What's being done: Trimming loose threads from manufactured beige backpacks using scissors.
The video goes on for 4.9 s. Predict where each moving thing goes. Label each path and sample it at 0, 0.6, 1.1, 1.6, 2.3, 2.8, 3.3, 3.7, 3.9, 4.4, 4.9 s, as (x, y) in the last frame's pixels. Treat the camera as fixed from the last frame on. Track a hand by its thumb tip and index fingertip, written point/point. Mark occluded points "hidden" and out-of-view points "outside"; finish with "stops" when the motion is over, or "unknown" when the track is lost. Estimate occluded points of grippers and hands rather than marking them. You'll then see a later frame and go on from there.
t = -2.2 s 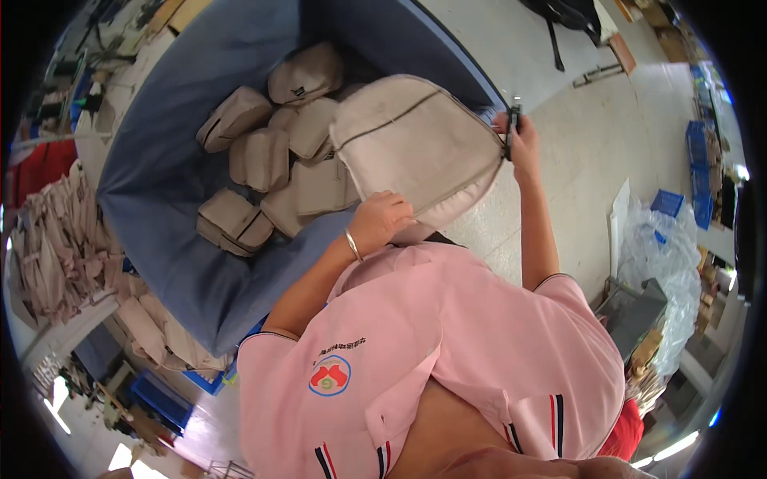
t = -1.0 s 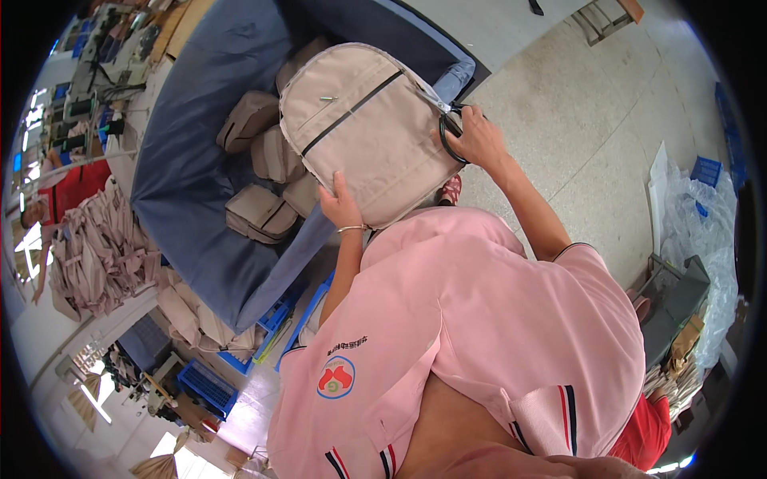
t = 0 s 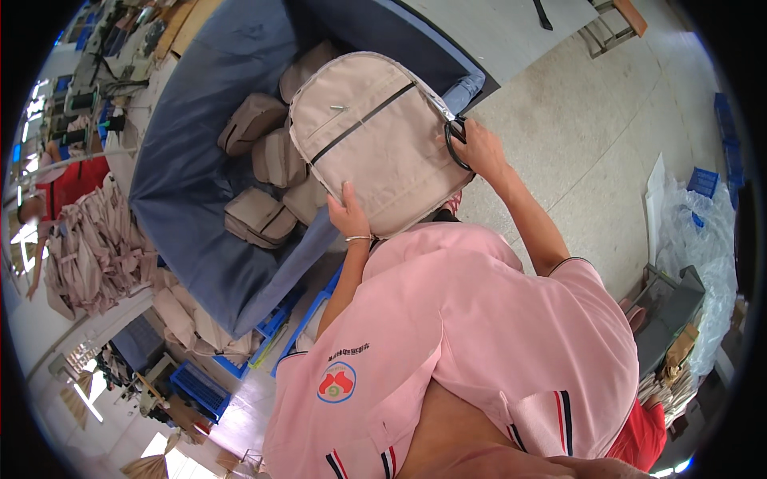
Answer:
black-handled scissors: (452, 126) (448, 121) (445, 117) (439, 103) (471, 148) (476, 137) (440, 155) (425, 153) (426, 154) (425, 154) (447, 152)
beige backpack with black zipper: (379, 143) (381, 142) (382, 141) (382, 143) (351, 151) (361, 175) (364, 191) (360, 194) (360, 194) (361, 190) (364, 185)
left hand: (347, 183)/(340, 187) (348, 184)/(340, 188) (349, 186)/(341, 188) (351, 190)/(344, 193) (289, 199)/(289, 196) (320, 117)/(317, 115) (360, 110)/(358, 112) (363, 111)/(361, 113) (363, 112)/(361, 113) (363, 113)/(362, 113) (346, 103)/(344, 99)
right hand: (442, 139)/(469, 134) (437, 132)/(465, 129) (434, 128)/(461, 124) (427, 117)/(455, 112) (458, 144)/(458, 154) (469, 133)/(463, 134) (432, 172)/(453, 153) (418, 169)/(442, 151) (420, 170)/(444, 154) (416, 168)/(443, 157) (432, 160)/(451, 167)

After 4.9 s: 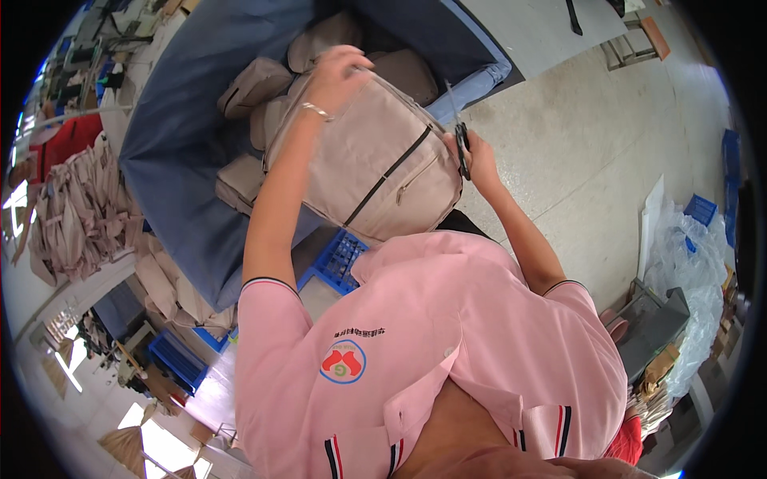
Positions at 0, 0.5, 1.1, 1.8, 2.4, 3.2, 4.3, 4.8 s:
black-handled scissors: (460, 134) (471, 169) (518, 111) (508, 170) (501, 159) (493, 146) (537, 154) (529, 154)
beige backpack with black zipper: (369, 158) (365, 147) (422, 137) (416, 131) (415, 132) (413, 130) (418, 133) (428, 135)
left hand: (361, 70)/(359, 65) (275, 121)/(284, 124) (409, 197)/(406, 194) (443, 206)/(437, 204) (442, 206)/(436, 204) (442, 206)/(436, 204) (440, 207)/(434, 206) (398, 184)/(384, 182)
right hand: (445, 140)/(462, 150) (464, 160)/(455, 173) (506, 104)/(496, 110) (496, 174)/(514, 173) (489, 165)/(510, 174) (482, 153)/(506, 161) (524, 153)/(521, 165) (511, 163)/(514, 156)

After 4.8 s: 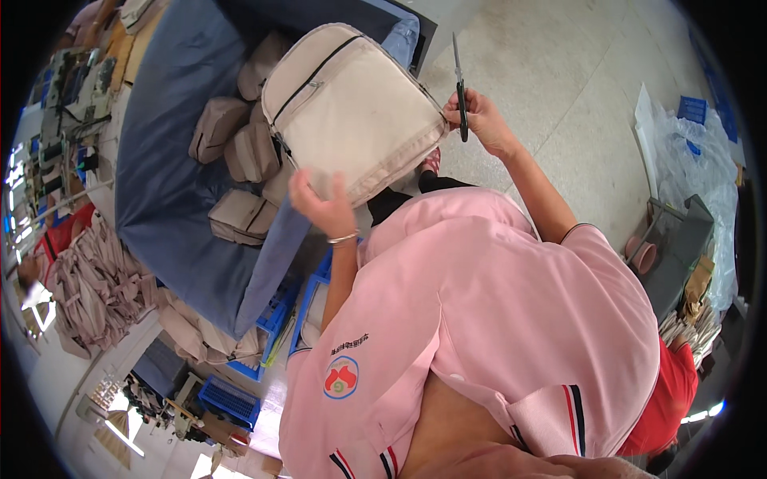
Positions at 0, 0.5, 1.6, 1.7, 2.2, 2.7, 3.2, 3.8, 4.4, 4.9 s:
black-handled scissors: (460, 93) (492, 121) (382, 82) (371, 83) (368, 89) (398, 110) (380, 99) (394, 103) (390, 99) (398, 95)
beige backpack with black zipper: (351, 115) (354, 113) (302, 144) (300, 151) (305, 166) (309, 171) (309, 173) (310, 172) (310, 173) (296, 172)
left hand: (339, 171)/(325, 174) (319, 162)/(321, 165) (273, 214)/(280, 203) (278, 220)/(283, 211) (310, 229)/(302, 215) (325, 230)/(314, 217) (332, 230)/(322, 218) (335, 229)/(326, 217) (335, 228)/(326, 217) (291, 230)/(292, 231)
right hand: (444, 110)/(448, 102) (480, 121)/(480, 131) (368, 97)/(404, 96) (359, 98)/(395, 95) (357, 104)/(393, 99) (383, 122)/(414, 116) (372, 117)/(404, 101) (385, 122)/(409, 97) (388, 116)/(417, 97) (385, 102)/(408, 115)

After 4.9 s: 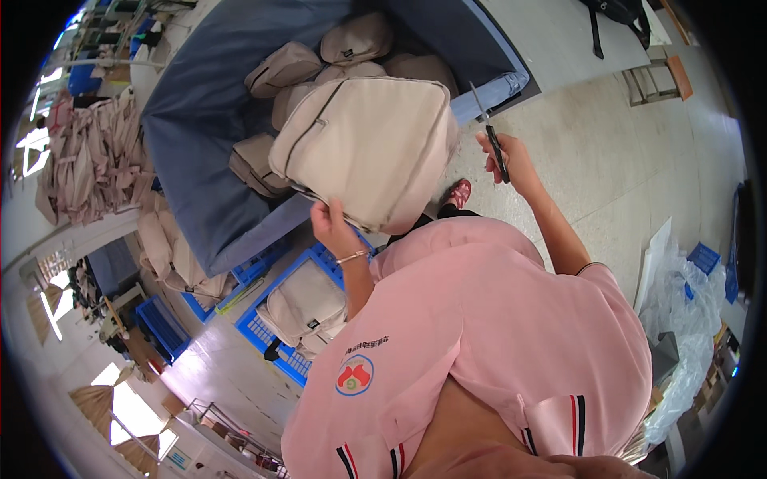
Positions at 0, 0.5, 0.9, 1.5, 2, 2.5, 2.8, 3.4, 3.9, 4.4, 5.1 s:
black-handled scissors: (491, 137) (552, 145) (489, 130) (469, 147) (442, 125) (430, 132) (425, 136) (471, 114) (407, 104) (409, 110) (453, 81)
beige backpack with black zipper: (366, 150) (297, 116) (387, 132) (384, 140) (380, 139) (370, 143) (364, 145) (337, 149) (247, 296) (277, 388) hidden
left hand: (333, 198)/(332, 199) (225, 181)/(224, 171) (379, 67)/(379, 65) (385, 72)/(379, 67) (374, 78)/(369, 75) (366, 84)/(362, 81) (362, 90)/(358, 85) (289, 145)/(282, 144) (253, 362)/(252, 365) (300, 427)/(299, 429) (286, 156)/(286, 155)
right hand: (481, 136)/(488, 156) (540, 134)/(534, 151) (484, 130)/(481, 128) (458, 151)/(472, 152) (435, 145)/(457, 129) (421, 150)/(448, 141) (421, 150)/(442, 142) (459, 123)/(462, 113) (399, 115)/(416, 113) (403, 120)/(421, 108) (448, 93)/(464, 86)

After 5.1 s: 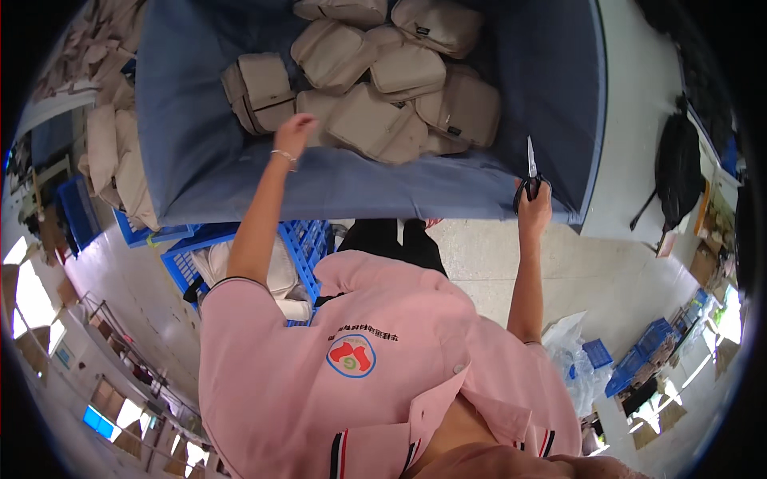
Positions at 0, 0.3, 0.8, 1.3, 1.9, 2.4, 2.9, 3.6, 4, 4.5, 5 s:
black-handled scissors: (531, 177) (538, 177) (540, 200) (533, 183) (539, 243) (527, 222) (528, 220) (546, 244) (546, 248) (509, 277) (510, 264)
beige backpack with beige zipper: (407, 71) (407, 71) (401, 68) (423, 79) (495, 219) (479, 215) (473, 209) (481, 227) (489, 224) (489, 223) (474, 202)
left hand: (315, 125)/(313, 120) (365, 139)/(365, 139) (381, 90)/(377, 99) (383, 74)/(381, 74) (383, 241)/(388, 231) (384, 243)/(384, 238) (529, 204)/(528, 198) (549, 200)/(552, 202) (560, 210)/(564, 205) (563, 196)/(566, 191) (560, 189)/(563, 184)
right hand: (519, 184)/(535, 188) (524, 178)/(539, 184) (530, 204)/(540, 201) (523, 184)/(535, 187) (528, 243)/(530, 244) (518, 228)/(524, 226) (518, 226)/(525, 228) (534, 242)/(539, 243) (535, 240)/(538, 242) (508, 271)/(508, 270) (497, 266)/(509, 272)

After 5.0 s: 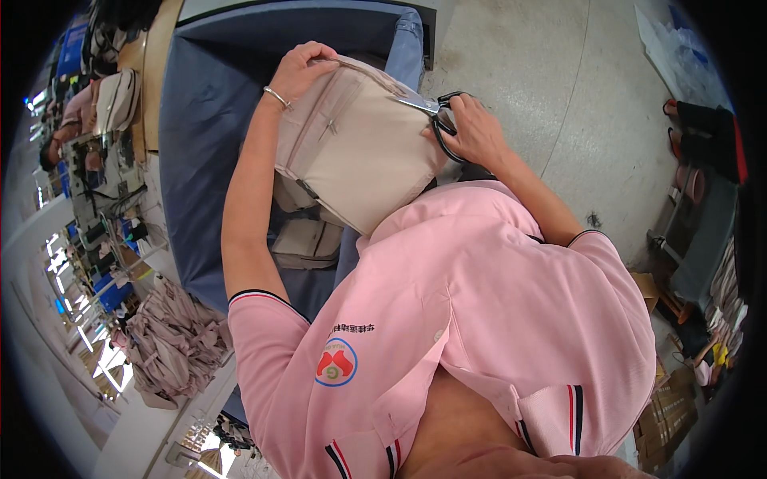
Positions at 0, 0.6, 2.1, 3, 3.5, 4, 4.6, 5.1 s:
black-handled scissors: (436, 113) (434, 116) (413, 99) (409, 87) (413, 84) (430, 83) (417, 57) (376, 119)
beige backpack with beige zipper: (360, 144) (359, 145) (364, 149) (368, 144) (368, 142) (366, 133) (321, 196) (320, 192)
left hand: (335, 65)/(334, 60) (334, 68)/(334, 63) (351, 67)/(353, 64) (363, 68)/(366, 61) (359, 65)/(353, 45) (342, 199)/(344, 201) (269, 220)/(263, 220) (283, 204)/(277, 203)
right hand: (427, 131)/(456, 111) (425, 130)/(452, 120) (403, 115)/(434, 103) (402, 103)/(430, 91) (405, 99)/(429, 90) (417, 95)/(440, 94) (409, 72)/(419, 41) (394, 142)/(383, 99)

